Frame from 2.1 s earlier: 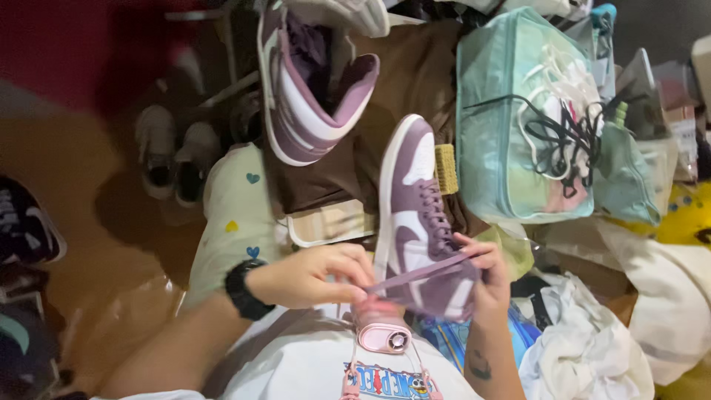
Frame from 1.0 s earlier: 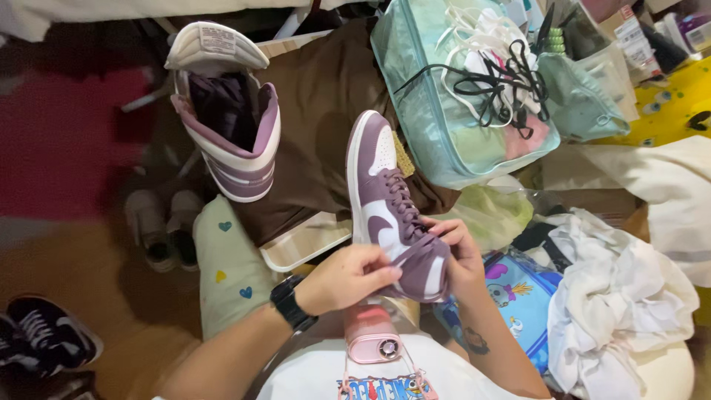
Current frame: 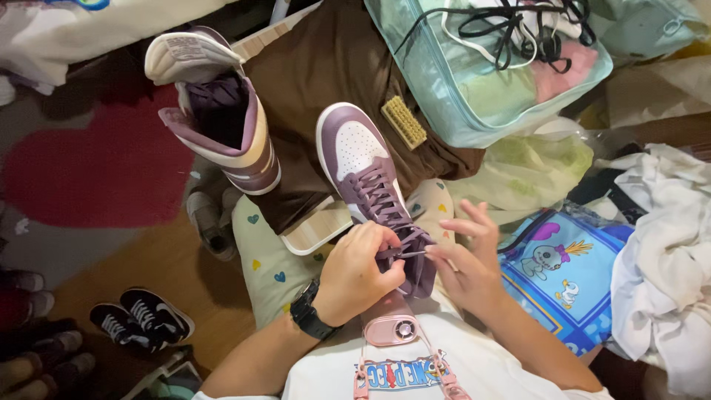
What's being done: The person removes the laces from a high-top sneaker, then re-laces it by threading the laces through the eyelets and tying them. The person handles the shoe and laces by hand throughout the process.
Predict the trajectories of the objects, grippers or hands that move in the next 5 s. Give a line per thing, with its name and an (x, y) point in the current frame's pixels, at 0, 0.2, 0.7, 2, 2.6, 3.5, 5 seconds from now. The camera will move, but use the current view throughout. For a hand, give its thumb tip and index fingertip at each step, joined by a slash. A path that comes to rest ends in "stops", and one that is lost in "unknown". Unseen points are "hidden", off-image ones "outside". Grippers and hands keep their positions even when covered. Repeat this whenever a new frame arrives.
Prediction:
purple shoelace: (394, 228) (404, 239) (427, 245) (398, 232) (380, 197) (372, 188) (360, 177)
left hand: (399, 264)/(392, 245) (396, 264)/(391, 246) (395, 265)/(391, 247) (397, 265)/(395, 246) (383, 237)/(379, 229) (375, 223)/(372, 215) (367, 213)/(362, 203)
right hand: (432, 255)/(432, 251) (471, 249)/(474, 249) (595, 229)/(605, 228) (449, 246)/(453, 247) (414, 241)/(405, 220) (394, 220)/(391, 203) (382, 220)/(373, 200)

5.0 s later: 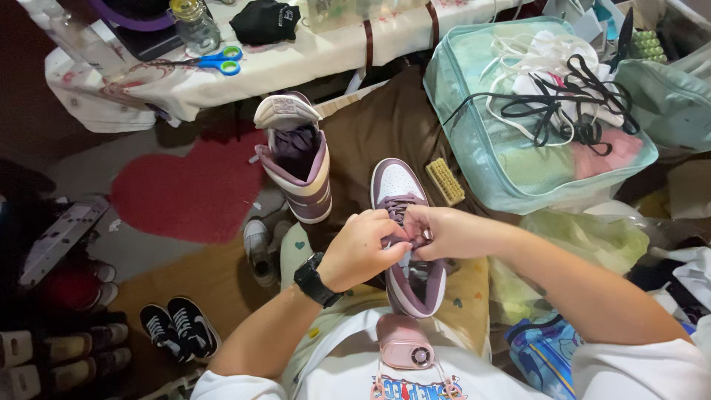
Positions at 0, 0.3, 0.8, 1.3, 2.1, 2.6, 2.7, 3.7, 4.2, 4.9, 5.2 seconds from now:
left hand: (404, 249)/(400, 241) (407, 248)/(399, 239) (409, 246)/(404, 240) (412, 249)/(405, 237) (399, 240)/(398, 236) (391, 242)/(390, 235) (386, 243)/(384, 238) (392, 219)/(400, 212) (407, 220)/(406, 215) (401, 216)/(402, 215) (392, 215)/(396, 206)
right hand: (417, 260)/(411, 241) (410, 245)/(408, 229) (412, 255)/(411, 237) (436, 266)/(411, 220) (442, 246)/(415, 236) (437, 236)/(436, 230) (440, 238)/(441, 231) (436, 222)/(427, 215) (426, 227)/(421, 209) (425, 220)/(420, 212) (432, 220)/(428, 210)

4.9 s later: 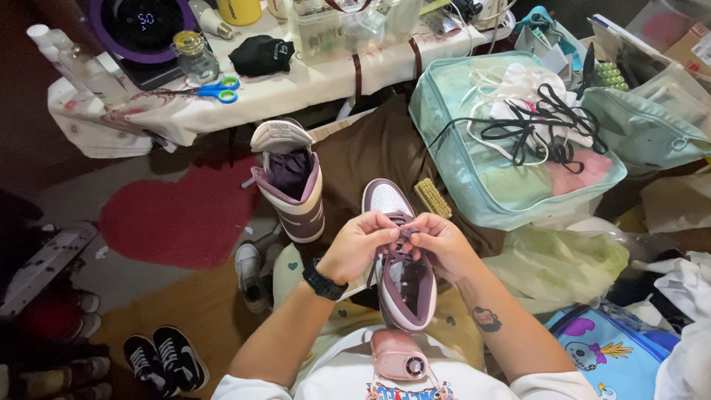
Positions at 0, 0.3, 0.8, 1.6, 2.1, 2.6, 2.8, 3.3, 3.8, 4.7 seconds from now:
left hand: (392, 231)/(393, 230) (383, 229)/(387, 221) (394, 233)/(401, 232) (396, 235)/(399, 230) (392, 237)/(394, 225) (392, 230)/(395, 223) (391, 231)/(397, 224) (393, 239)/(398, 232) (395, 249)/(398, 240) (396, 273)/(409, 262)

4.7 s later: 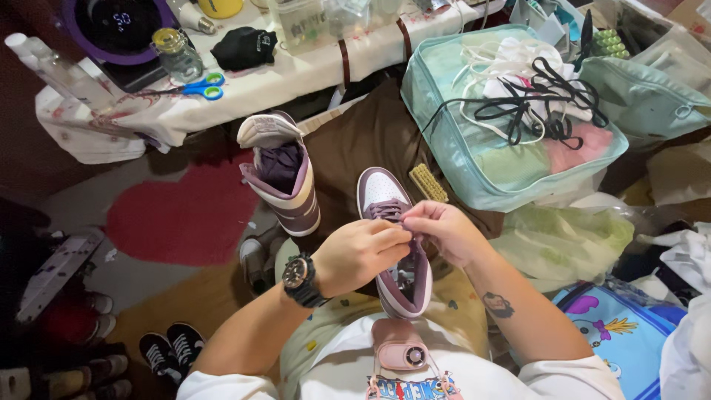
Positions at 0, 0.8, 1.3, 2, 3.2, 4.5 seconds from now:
purple and white high-top sneaker: (398, 244) (398, 244) (398, 244) (400, 236) (423, 173) (385, 263)
purple shoelace: (396, 220) (395, 239) (394, 236) (391, 231) (429, 147) (424, 255)
left hand: (391, 264)/(404, 252) (382, 305)/(391, 295) (379, 295)/(373, 253) (349, 265)/(350, 257) (355, 230)/(378, 212) (399, 288)/(403, 244)
right hand: (409, 220)/(406, 218) (417, 209)/(417, 195) (450, 233)/(453, 206) (416, 319)/(422, 284) (471, 239)/(488, 191) (448, 278)/(459, 234)

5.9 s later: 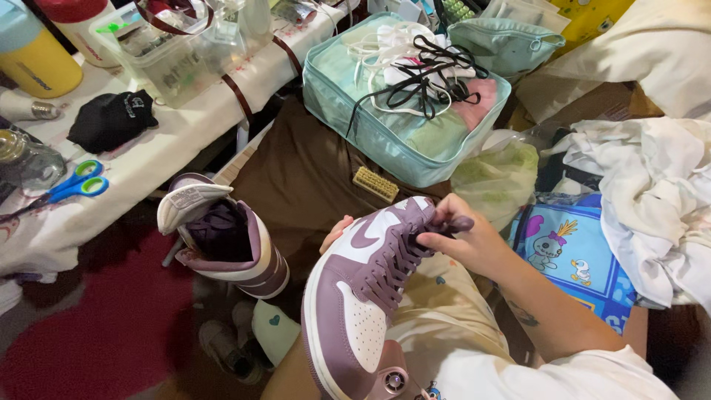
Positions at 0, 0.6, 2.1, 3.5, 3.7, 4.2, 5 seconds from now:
purple and white high-top sneaker: (367, 283) (367, 286) (317, 235) (241, 207) (250, 201) (356, 319) (356, 319)
purple and white high-top sneaker: (226, 239) (226, 239) (226, 239) (226, 239) (226, 239) (211, 228) (316, 250)
purple shoelace: (409, 253) (405, 255) (343, 146) (294, 132) (295, 132) (305, 126) (305, 126)
purple shoelace: (213, 228) (213, 228) (213, 228) (213, 228) (213, 228) (213, 228) (320, 264)
left hand: (376, 254)/(344, 233) (379, 250)/(352, 230) (327, 235)/(344, 220) (338, 237)/(351, 227) (345, 236)/(354, 227) (292, 268)/(267, 256) (374, 326)/(370, 314)
right hand: (424, 239)/(436, 222) (412, 244)/(417, 251) (369, 173)/(361, 165) (331, 180)/(330, 163) (329, 177)/(321, 166) (334, 187)/(325, 165) (370, 289)/(354, 220)

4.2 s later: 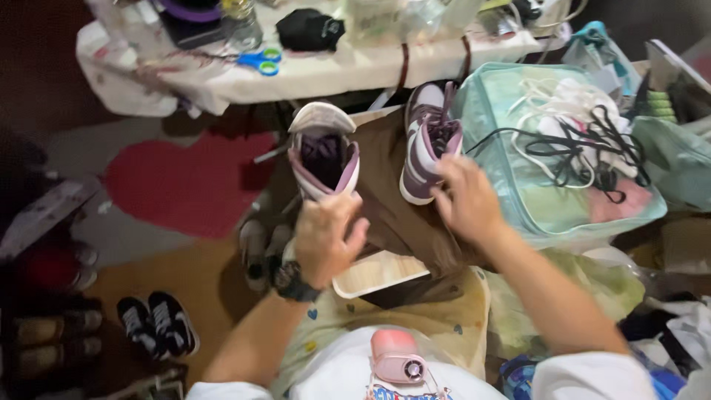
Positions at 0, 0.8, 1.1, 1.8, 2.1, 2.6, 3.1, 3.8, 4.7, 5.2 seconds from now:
purple and white high-top sneaker: (324, 159) (384, 228) (392, 245) (392, 279) stops
purple shoelace: (322, 152) (381, 241) (385, 246) (378, 250) (396, 218) (417, 110) (364, 180) (356, 127) (462, 84) (384, 176)
left hand: (365, 225)/(359, 202) (393, 317)/(399, 304) (409, 329)/(410, 307) (382, 285)/(374, 256) (421, 239)/(425, 217) (346, 147)/(347, 148) (353, 159)/(353, 137) (281, 127)/(287, 132) (206, 161)/(219, 160) (385, 146)/(400, 128)
right hand: (435, 191)/(442, 168) (406, 290)/(432, 228) (413, 287)/(439, 248) (382, 256)/(382, 251) (452, 178)/(431, 184) (605, 74)/(611, 51) (431, 123)/(416, 100) (565, 39)/(569, 22) outside (411, 146)/(408, 121)

